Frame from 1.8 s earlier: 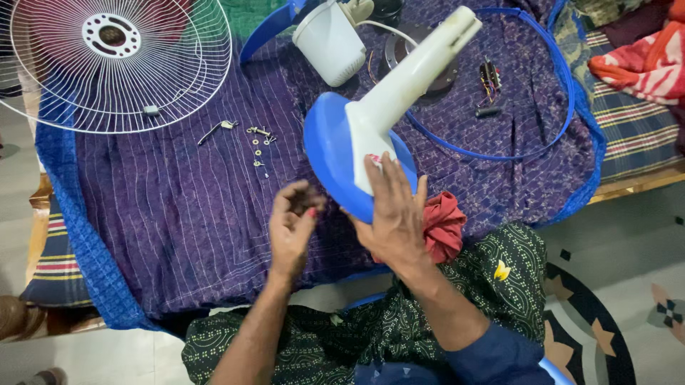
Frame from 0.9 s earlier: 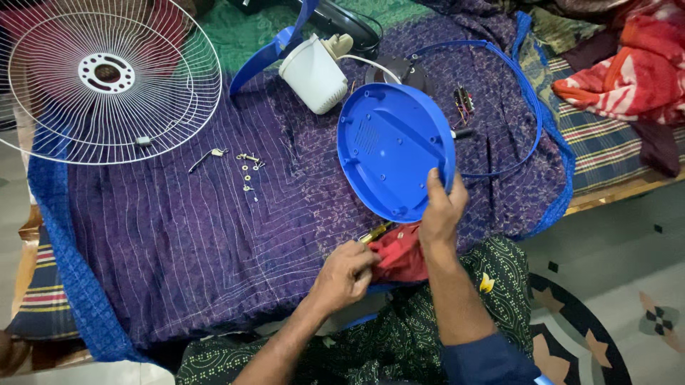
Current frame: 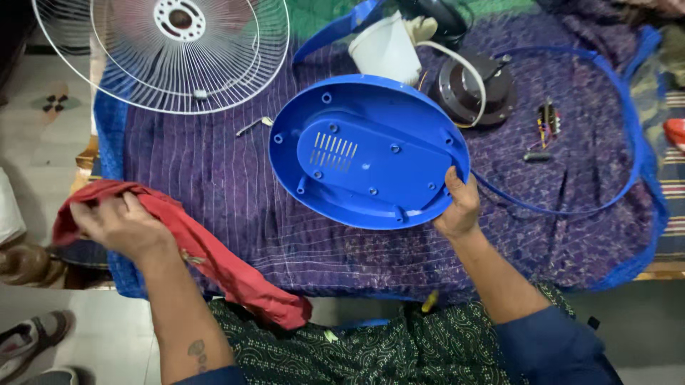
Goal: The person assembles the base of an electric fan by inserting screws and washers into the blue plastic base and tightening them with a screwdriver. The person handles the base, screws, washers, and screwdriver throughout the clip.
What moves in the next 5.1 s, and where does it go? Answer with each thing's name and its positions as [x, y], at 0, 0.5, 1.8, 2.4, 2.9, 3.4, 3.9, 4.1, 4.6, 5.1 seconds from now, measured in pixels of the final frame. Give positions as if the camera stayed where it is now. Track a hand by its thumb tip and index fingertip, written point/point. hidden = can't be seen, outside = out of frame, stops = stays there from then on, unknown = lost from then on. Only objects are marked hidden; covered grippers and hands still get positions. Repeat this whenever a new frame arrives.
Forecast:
blue oval fan base with white stand: [369, 152] [353, 165] [345, 145] [352, 151] [349, 149] [347, 152] [374, 165] [386, 168] [380, 171] [382, 163]
left hand: [101, 196]/[69, 193] [314, 187]/[271, 151] [305, 187]/[290, 170] [309, 194]/[291, 173] [307, 190]/[293, 173] [308, 189]/[295, 175] [318, 202]/[297, 179] [320, 199]/[301, 177] [303, 193]/[298, 178] [312, 190]/[305, 171]
right hand: [454, 167]/[435, 146] [427, 172]/[424, 159] [405, 260]/[413, 241] [406, 261]/[414, 241] [404, 257]/[413, 239] [369, 339]/[377, 342] [362, 316]/[359, 315] [357, 317]/[354, 316] [360, 306]/[356, 304] [370, 303]/[363, 298]

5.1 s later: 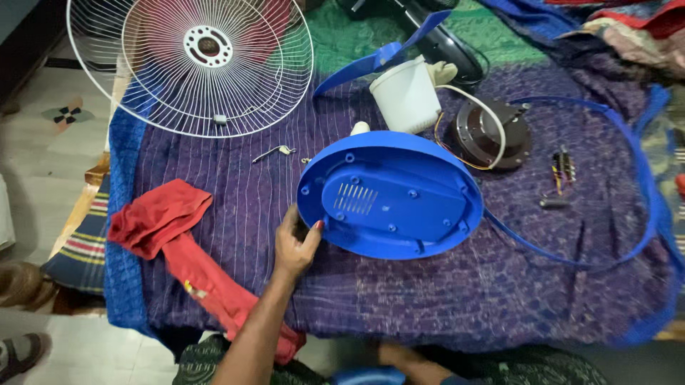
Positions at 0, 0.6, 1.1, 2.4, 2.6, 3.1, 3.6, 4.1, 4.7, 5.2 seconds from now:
blue oval fan base with white stand: [390, 196] [395, 188] [411, 192] [421, 186] [421, 186] [417, 185] stops
yellow-handled screwdriver: hidden [498, 254] hidden [478, 242] [479, 242] [482, 237] [474, 253] hidden hidden hidden
small silver screw: hidden hidden hidden hidden hidden hidden hidden [298, 196] [300, 192] [386, 223]
small metal washer: hidden [293, 197] [293, 197] [293, 197] [293, 197] [293, 197] [295, 195] hidden hidden [384, 224]
left hand: [320, 220]/[314, 202] [335, 209]/[336, 191] [345, 211]/[354, 199] [343, 211]/[344, 196] [286, 187]/[290, 179] [285, 192]/[287, 187] [288, 197]/[296, 187] [295, 196]/[293, 190] [300, 196]/[301, 194] [381, 224]/[385, 222]
right hand: [375, 342]/[367, 336] [492, 211]/[504, 195] [478, 212]/[471, 204] [479, 196]/[481, 191] [480, 195]/[481, 191] [495, 197]/[494, 193] [463, 233]/[468, 219] [421, 242]/[425, 230] [406, 246]/[411, 236] [391, 229]/[392, 221]

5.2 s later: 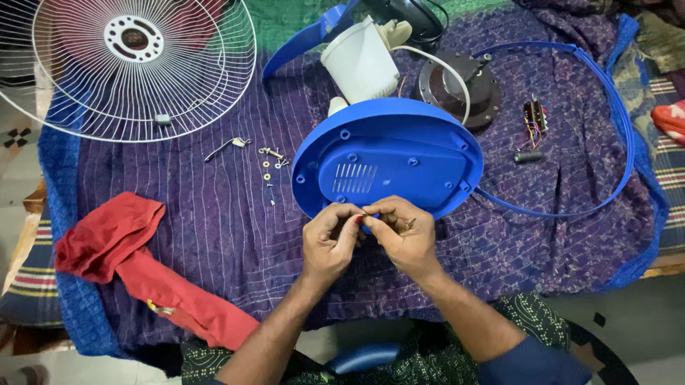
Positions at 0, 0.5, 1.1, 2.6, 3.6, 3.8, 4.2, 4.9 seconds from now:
yellow-handled screwdriver: hidden [407, 197] hidden [358, 254] [399, 229] [409, 223] hidden hidden
small silver screw: [363, 214] [372, 179] [361, 165] [265, 189] [376, 222] [374, 202] [362, 176] [362, 173]
small metal washer: [361, 215] hidden hidden [276, 207] stops
left hand: [358, 216]/[362, 213] [332, 204]/[331, 200] [295, 181]/[294, 178] [251, 184]/[252, 182] [304, 215]/[295, 205] [305, 188]/[299, 162] [338, 197]/[330, 172] [338, 199]/[331, 180]
right hand: [369, 219]/[368, 211] [376, 183]/[375, 180] [364, 167]/[367, 166] [334, 243]/[328, 231] [376, 225]/[381, 221] [376, 207]/[381, 200] [365, 179]/[371, 176] [363, 173]/[371, 171]

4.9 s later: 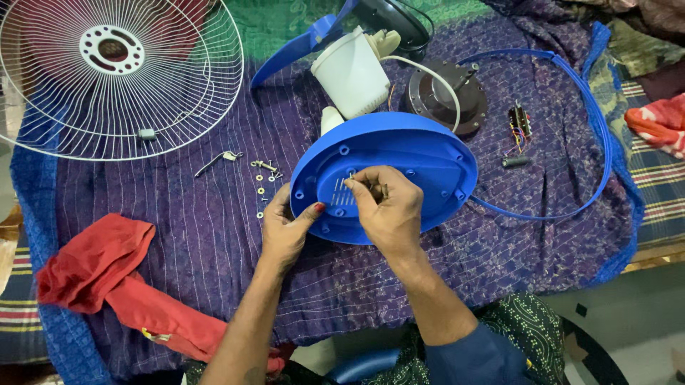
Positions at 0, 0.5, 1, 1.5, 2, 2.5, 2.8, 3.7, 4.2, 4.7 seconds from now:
small silver screw: [349, 179] [351, 176] [353, 173] [351, 174] [350, 175] [352, 173] [352, 172] [353, 174] [353, 172] [353, 223]
right hand: [350, 178]/[357, 177] [351, 179]/[359, 176] [352, 179]/[355, 175] [349, 180]/[352, 174] [349, 178]/[350, 174] [347, 177]/[349, 174] [348, 176]/[351, 175] [352, 177]/[353, 175] [352, 176]/[355, 175] [379, 184]/[380, 184]

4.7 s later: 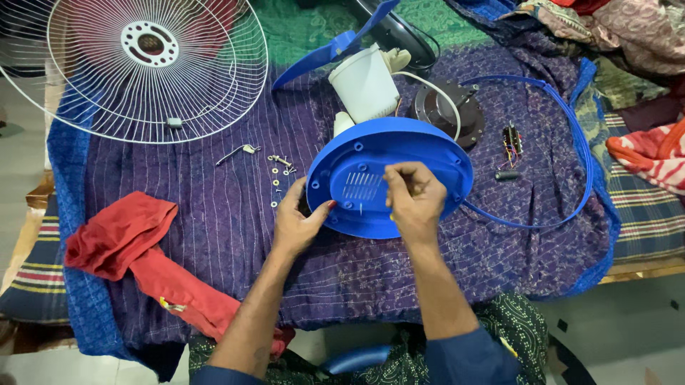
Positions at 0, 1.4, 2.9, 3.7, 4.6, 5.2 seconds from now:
blue oval fan base with white stand: [390, 178] [367, 203] [377, 186] stops
yellow-handled screwdriver: [393, 216] hidden [436, 299] [428, 290] [415, 285] [392, 269]
small silver screw: [361, 210] hidden hidden hidden hidden [363, 266]
left hand: [333, 203]/[321, 179] [318, 221]/[299, 194] [354, 375]/[352, 369] [362, 374]/[361, 367] [350, 362]/[347, 356] [360, 257]/[354, 242]
right hand: [387, 173]/[388, 173] [387, 334]/[383, 330] [435, 310]/[413, 283] [423, 298]/[408, 276] [408, 290]/[397, 262] [377, 270]/[372, 258]

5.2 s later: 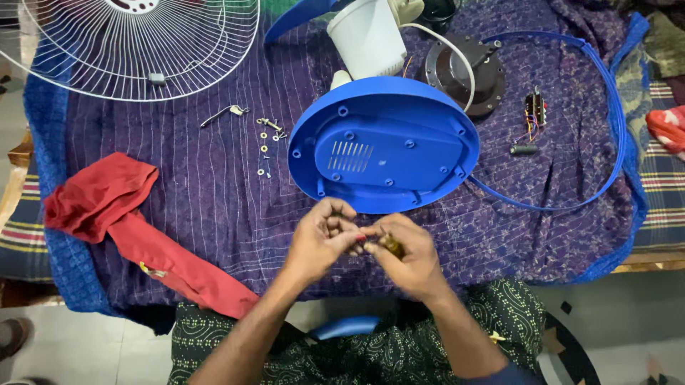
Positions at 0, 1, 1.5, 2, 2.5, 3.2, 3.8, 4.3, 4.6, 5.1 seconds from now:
blue oval fan base with white stand: [383, 145] [393, 142] [407, 186] [420, 224] [417, 219] [430, 218] [434, 218] [435, 215] [435, 217] [437, 220]
yellow-handled screwdriver: [392, 246] [396, 210] [400, 181] [422, 230] [408, 230] [433, 217] [424, 232] [401, 237] [402, 242] [448, 221]
small silver screw: [363, 240] [352, 149] [364, 187] [382, 230] [374, 226] [387, 203] [390, 203] [393, 204] stops
left hand: [359, 230]/[353, 213] [310, 164]/[317, 148] [300, 208]/[312, 190] [290, 235]/[320, 234] [306, 236]/[322, 230] [353, 242]/[338, 211] [359, 245]/[344, 217] [361, 244]/[345, 216] [361, 246]/[344, 215] [366, 246]/[350, 217]
right hand: [374, 246]/[370, 232] [358, 148]/[356, 142] [377, 187]/[363, 152] [395, 230]/[381, 183] [383, 228]/[373, 183] [397, 205]/[401, 189] [399, 207]/[401, 197] [407, 216]/[393, 197] [414, 223]/[393, 198] [407, 206]/[405, 197]

